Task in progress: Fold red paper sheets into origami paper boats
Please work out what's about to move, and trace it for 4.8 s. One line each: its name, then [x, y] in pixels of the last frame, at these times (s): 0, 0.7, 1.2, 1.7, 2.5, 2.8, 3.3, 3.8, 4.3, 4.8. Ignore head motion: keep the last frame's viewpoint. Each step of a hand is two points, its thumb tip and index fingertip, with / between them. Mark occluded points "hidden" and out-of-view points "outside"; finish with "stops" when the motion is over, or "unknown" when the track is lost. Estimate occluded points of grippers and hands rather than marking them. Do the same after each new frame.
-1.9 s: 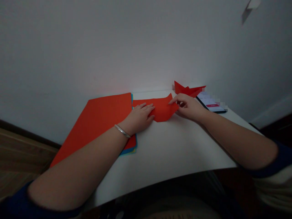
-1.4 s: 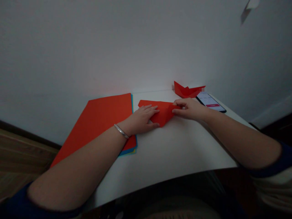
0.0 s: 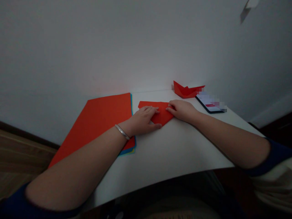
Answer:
red paper sheet with folds: [160, 111] [160, 112] [160, 112] [161, 112] [161, 111] [162, 110] [162, 110] [159, 106] stops
left hand: [161, 126]/[159, 113] [161, 122]/[160, 115] [163, 126]/[161, 112] [163, 125]/[161, 112] [164, 123]/[164, 112] [166, 121]/[165, 113] [166, 122]/[165, 111] [162, 117]/[160, 107] [162, 119]/[159, 107] [162, 119]/[161, 108]
right hand: [167, 108]/[170, 111] [167, 109]/[169, 110] [167, 109]/[169, 110] [167, 109]/[169, 110] [166, 108]/[169, 108] [166, 108]/[169, 107] [166, 107]/[169, 108] [165, 112]/[164, 113] [165, 118]/[164, 120] [166, 117]/[165, 118]

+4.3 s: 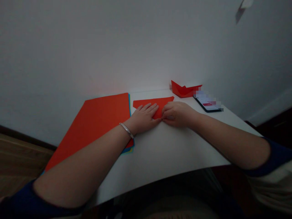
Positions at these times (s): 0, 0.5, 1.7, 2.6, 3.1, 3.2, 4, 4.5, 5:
right hand: [164, 119]/[164, 120] [166, 118]/[165, 118] [168, 113]/[168, 113] [169, 109]/[172, 111] [175, 104]/[178, 105] [175, 103]/[178, 105] [166, 115]/[168, 118] [173, 106]/[177, 107] [162, 116]/[157, 115]

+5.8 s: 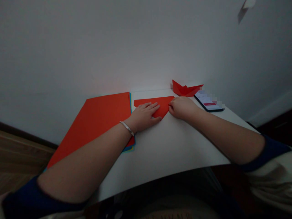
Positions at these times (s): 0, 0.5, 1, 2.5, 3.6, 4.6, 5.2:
red paper sheet with folds: [159, 105] [159, 106] [159, 104] [160, 108] [160, 114] stops
left hand: [161, 118]/[159, 106] [160, 117]/[158, 106] [159, 116]/[158, 105] [156, 116]/[159, 113] [159, 125]/[160, 110] [158, 120]/[159, 113] [155, 116]/[151, 118]
right hand: [170, 106]/[172, 108] [170, 110]/[172, 111] [164, 119]/[165, 120] [171, 104]/[169, 103] [169, 119]/[162, 113] [168, 117]/[169, 118] [169, 117]/[166, 117]

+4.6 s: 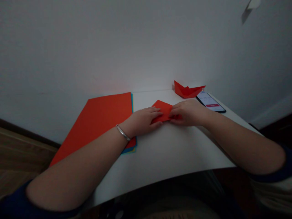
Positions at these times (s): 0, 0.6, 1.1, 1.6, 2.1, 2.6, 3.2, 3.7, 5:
left hand: [161, 123]/[162, 115] [158, 118]/[154, 120] [153, 115]/[149, 118] [157, 116]/[154, 118] [155, 118]/[152, 119] [156, 118]/[151, 117] [155, 118]/[151, 117] [154, 117]/[151, 117] [157, 115]/[161, 106]
right hand: [171, 120]/[172, 120] [172, 120]/[169, 119] [172, 113]/[172, 115] [171, 116]/[167, 115] [171, 116]/[172, 119] [169, 113]/[173, 116] [168, 114]/[172, 115] [168, 114]/[171, 115] [165, 113]/[163, 111]

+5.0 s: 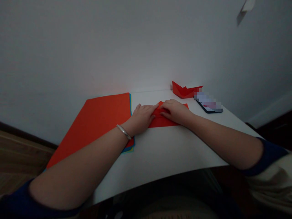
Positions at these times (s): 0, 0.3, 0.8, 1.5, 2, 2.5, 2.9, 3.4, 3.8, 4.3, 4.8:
left hand: [154, 115]/[158, 106] [152, 114]/[157, 107] [152, 115]/[161, 115] [157, 121]/[163, 117] [158, 125]/[164, 119] [159, 123]/[165, 118] [159, 124]/[164, 118] [158, 124]/[163, 118] [158, 124]/[163, 118] [157, 125]/[162, 118] [159, 127]/[162, 114]
right hand: [161, 113]/[160, 111] [162, 114]/[161, 107] [161, 114]/[161, 108] [168, 114]/[166, 107] [172, 117]/[171, 112] [170, 116]/[172, 114] [173, 116]/[178, 116] [174, 115]/[177, 114] [179, 115]/[182, 114] [183, 116]/[188, 116] [172, 114]/[169, 115]

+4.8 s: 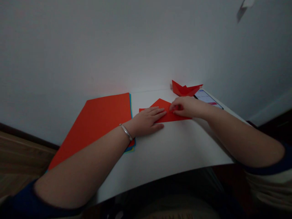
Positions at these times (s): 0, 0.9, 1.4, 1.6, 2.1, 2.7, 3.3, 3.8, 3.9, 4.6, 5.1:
left hand: [164, 126]/[166, 113] [168, 123]/[166, 112] [167, 120]/[160, 114] [166, 119]/[157, 116] [165, 118]/[156, 116] [166, 119]/[159, 113] [166, 118]/[164, 112] [166, 119]/[157, 117] [166, 119]/[154, 118] [154, 121]/[152, 126] [151, 119]/[150, 126]
right hand: [176, 112]/[173, 113] [170, 110]/[168, 111] [176, 108]/[175, 111] [177, 107]/[177, 109] [186, 106]/[185, 108] [179, 102]/[180, 104] [169, 111]/[165, 111] [172, 110]/[170, 110] [172, 110]/[170, 110] [176, 108]/[176, 110] [177, 105]/[179, 104]

